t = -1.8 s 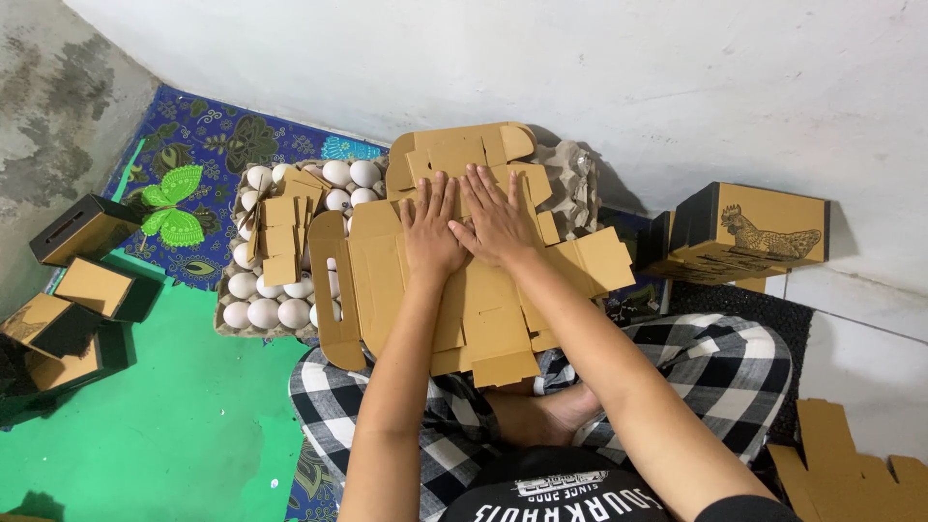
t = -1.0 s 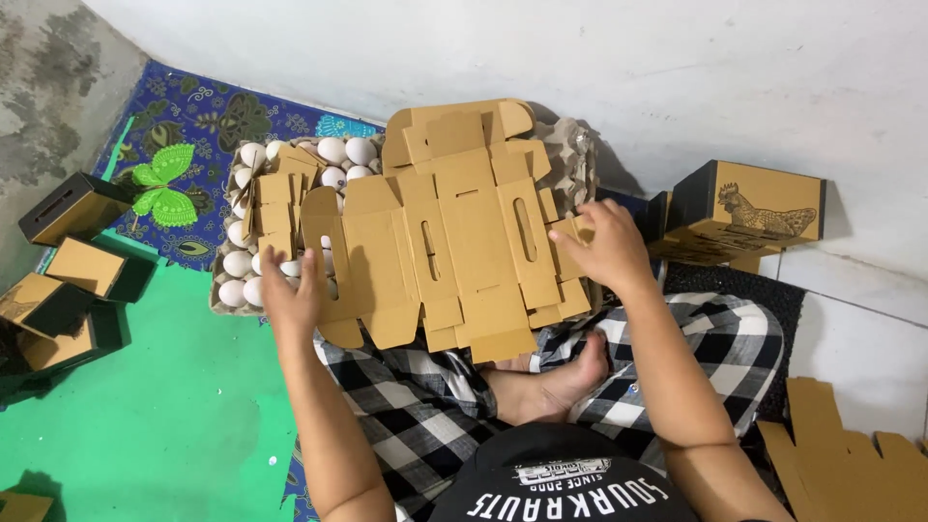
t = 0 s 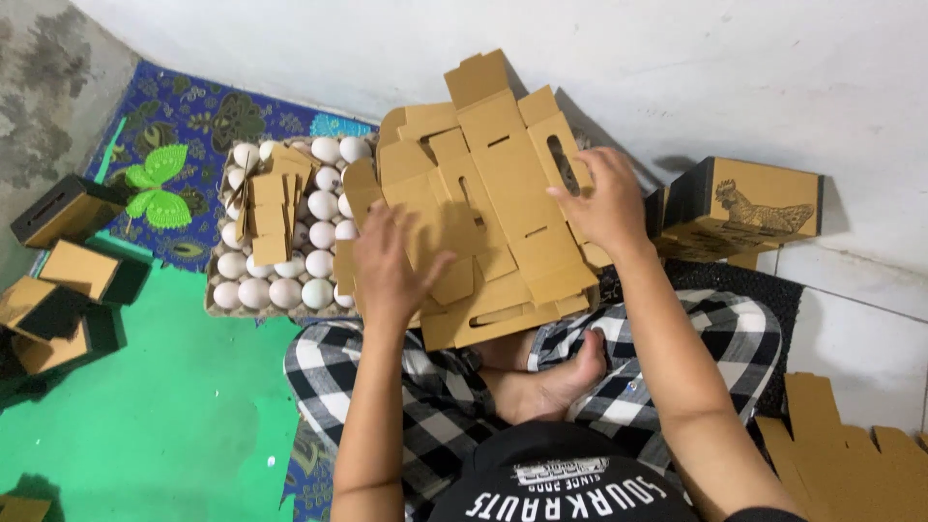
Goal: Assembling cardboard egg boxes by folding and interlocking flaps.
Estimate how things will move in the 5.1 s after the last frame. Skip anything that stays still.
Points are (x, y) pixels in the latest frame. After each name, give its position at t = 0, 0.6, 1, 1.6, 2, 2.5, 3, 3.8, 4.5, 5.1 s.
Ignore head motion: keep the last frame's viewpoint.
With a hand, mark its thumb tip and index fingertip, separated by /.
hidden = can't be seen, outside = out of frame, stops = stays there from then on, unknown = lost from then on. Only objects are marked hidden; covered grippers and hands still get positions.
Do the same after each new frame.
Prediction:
left hand: (453, 255)/(416, 213) (501, 266)/(478, 220) (479, 235)/(480, 221) (483, 252)/(476, 221) (460, 251)/(464, 216) (480, 215)/(447, 176) (480, 216)/(445, 177) (480, 224)/(456, 173) (478, 223)/(456, 167) (464, 212)/(434, 198)
right hand: (555, 193)/(575, 158) (508, 266)/(501, 217) (495, 228)/(503, 214) (494, 256)/(495, 213) (516, 229)/(500, 198) (501, 220)/(494, 186) (470, 178)/(451, 131) (474, 206)/(461, 171) (467, 202)/(465, 169) (480, 175)/(499, 167)

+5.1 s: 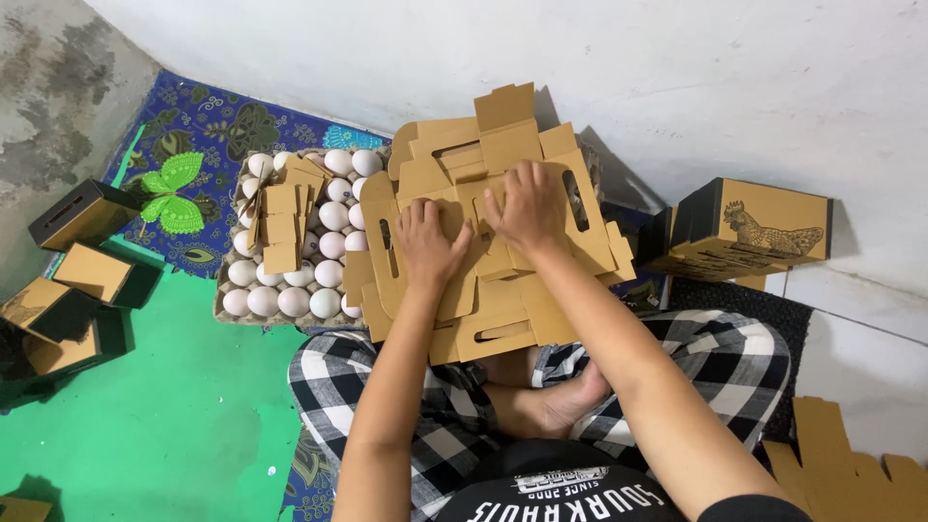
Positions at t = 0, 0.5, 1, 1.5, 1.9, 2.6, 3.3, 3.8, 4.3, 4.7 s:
left hand: (471, 227)/(442, 213) (459, 336)/(439, 233) (442, 252)/(428, 224) (447, 267)/(443, 246) (433, 289)/(438, 246) (425, 282)/(436, 247) (449, 232)/(387, 199) (450, 231)/(382, 195) (437, 246)/(429, 199) (434, 246)/(425, 200)
right hand: (488, 192)/(506, 185) (489, 186)/(502, 162) (446, 245)/(456, 229) (444, 282)/(457, 241) (463, 277)/(460, 237) (465, 272)/(460, 237) (445, 213)/(410, 164) (443, 212)/(419, 155) (452, 241)/(433, 206) (449, 250)/(430, 201)

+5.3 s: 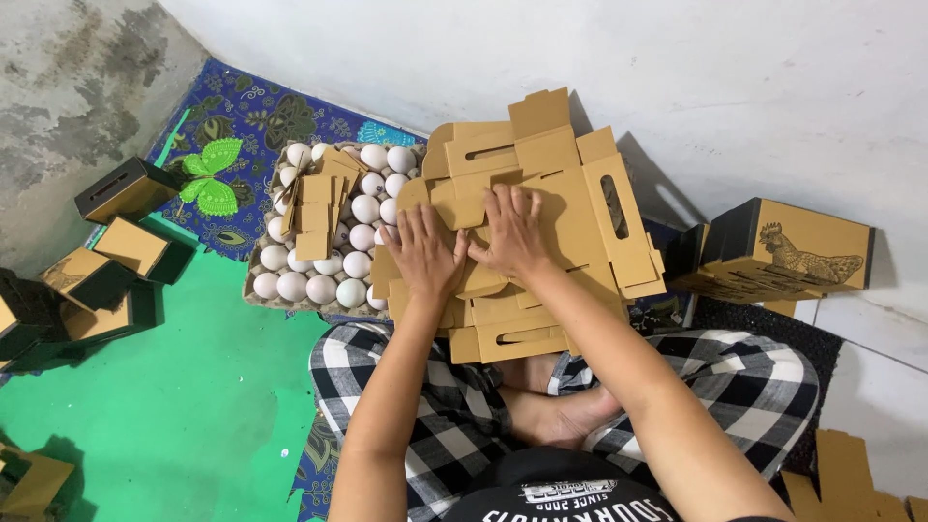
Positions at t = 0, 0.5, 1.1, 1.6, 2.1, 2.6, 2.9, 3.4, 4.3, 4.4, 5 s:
left hand: (464, 235)/(427, 206) (455, 229)/(424, 215) (400, 197)/(408, 206) (432, 213)/(413, 205) (424, 205)/(416, 203) (403, 198)/(379, 184) (443, 351)/(395, 237) (444, 287)/(409, 239) (451, 290)/(421, 251) (445, 287)/(421, 252) (403, 245)/(394, 229)
right hand: (473, 244)/(484, 192) (468, 238)/(475, 204) (470, 233)/(479, 200) (470, 231)/(479, 201) (470, 231)/(479, 202) (471, 230)/(479, 200) (472, 230)/(479, 202) (473, 229)/(478, 201) (473, 228)/(480, 201) (473, 227)/(480, 200) (514, 192)/(524, 161)

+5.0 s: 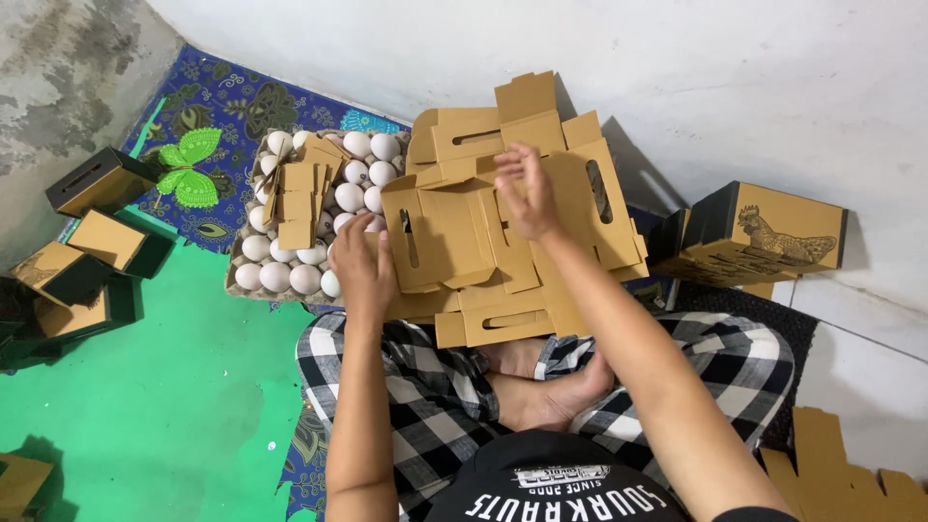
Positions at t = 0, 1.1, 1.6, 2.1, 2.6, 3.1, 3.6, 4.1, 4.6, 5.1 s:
brown die-cut cardboard egg box: (503, 218) (505, 224) (493, 216) (470, 201) (467, 200) (468, 202) (481, 197) (488, 191) stops
left hand: (384, 233)/(374, 217) (492, 287)/(469, 184) (534, 237)/(503, 171) (501, 237)/(475, 155) (444, 262)/(461, 233) (454, 264)/(458, 255) (500, 252)/(495, 248) (519, 243)/(519, 242) stops
right hand: (495, 176)/(505, 145) (523, 249)/(550, 177) (548, 170)/(562, 133) (530, 174)/(549, 135) (590, 246)/(575, 221) (582, 247)/(577, 242) (563, 237)/(561, 241) (549, 240)/(551, 243) (540, 247)/(546, 238) (556, 304)/(547, 245)

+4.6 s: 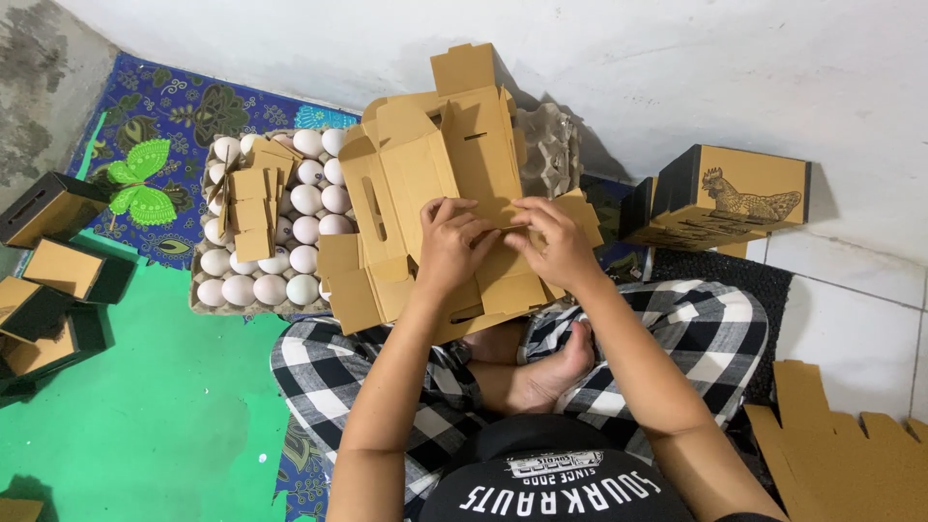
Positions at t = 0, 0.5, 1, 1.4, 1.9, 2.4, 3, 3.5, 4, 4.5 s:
left hand: (497, 233)/(492, 229) (496, 232)/(493, 230) (448, 205)/(453, 168) (480, 214)/(463, 178) (508, 242)/(490, 200) (509, 246)/(490, 221) (504, 245)/(490, 225) (504, 243)/(488, 226) (506, 250)/(489, 190) (492, 275)/(494, 264)
right hand: (509, 235)/(514, 225) (532, 291)/(517, 232) (513, 216)/(528, 178) (511, 213)/(506, 194) (511, 209)/(511, 208) (511, 209)/(518, 220) (512, 208)/(520, 222) (513, 206)/(525, 225) (517, 204)/(504, 201) (563, 152)/(555, 139)

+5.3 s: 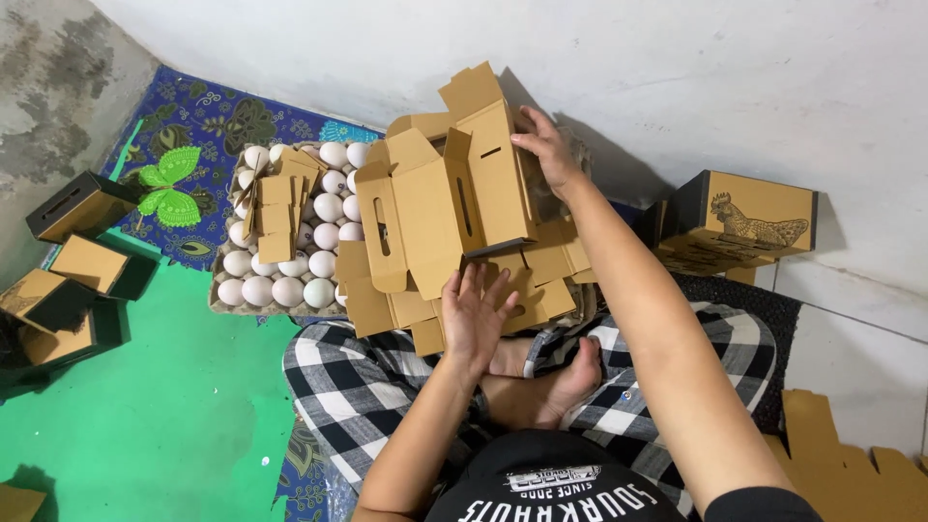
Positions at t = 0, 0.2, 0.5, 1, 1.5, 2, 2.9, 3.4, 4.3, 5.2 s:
brown die-cut cardboard egg box: (452, 199) (452, 197) (454, 200) (444, 166) (466, 219) (468, 220) (498, 203) (496, 198) (492, 193) (491, 189)
left hand: (452, 270)/(469, 262) (457, 265)/(470, 256) (464, 264)/(476, 251) (446, 251)/(392, 228) (383, 195)/(354, 171) (459, 284)/(461, 242) (456, 277)/(466, 244) (465, 257)/(460, 249) (458, 264)/(465, 268) (458, 271)/(459, 239)
right hand: (511, 134)/(524, 105) (513, 120)/(527, 98) (519, 133)/(533, 96) (525, 210)/(559, 159) (621, 233)/(586, 228) (541, 261)/(512, 217) (536, 234)/(530, 235) (534, 229)/(538, 233) (511, 252)/(529, 229) (524, 289)/(525, 222)

